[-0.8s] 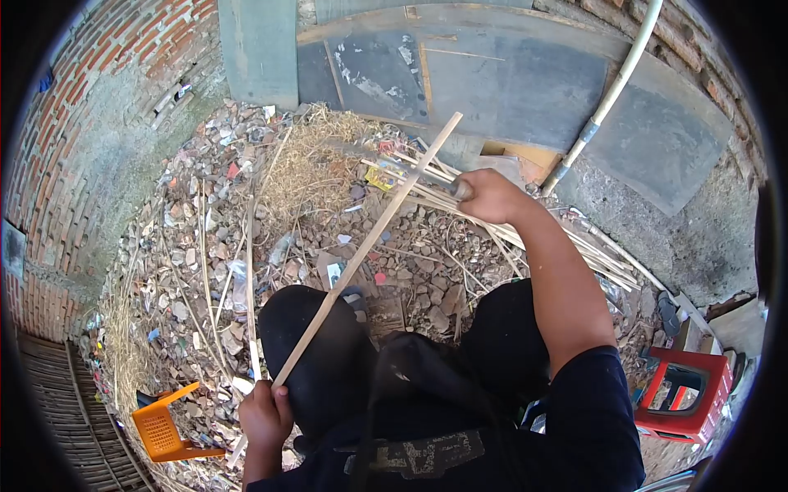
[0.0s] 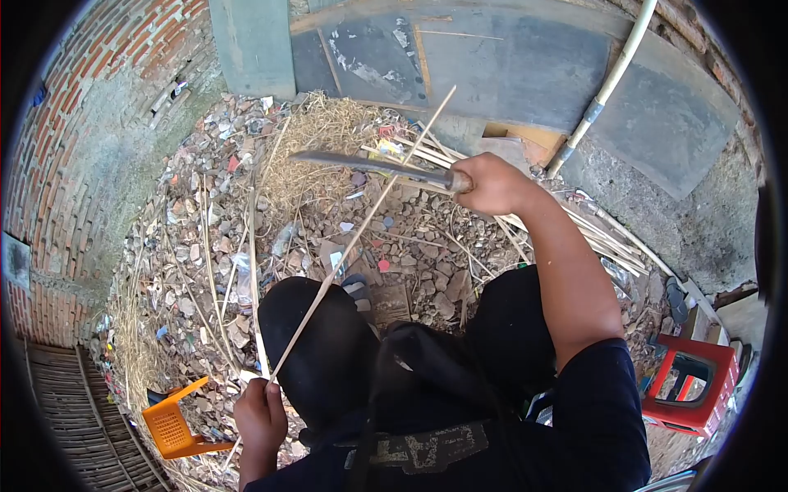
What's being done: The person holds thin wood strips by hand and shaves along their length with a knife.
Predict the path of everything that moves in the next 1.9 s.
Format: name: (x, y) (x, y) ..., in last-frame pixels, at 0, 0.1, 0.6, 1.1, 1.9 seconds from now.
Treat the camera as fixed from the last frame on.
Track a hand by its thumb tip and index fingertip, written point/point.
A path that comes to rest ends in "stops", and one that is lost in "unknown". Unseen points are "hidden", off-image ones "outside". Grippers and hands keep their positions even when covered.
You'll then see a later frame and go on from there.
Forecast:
long knife with wooden handle: (388, 169) (369, 182) (373, 172) (367, 176) (359, 182)
right hand: (461, 198)/(454, 182) (448, 205)/(441, 189) (446, 204)/(438, 191) (445, 201)/(438, 189) (432, 214)/(428, 200)

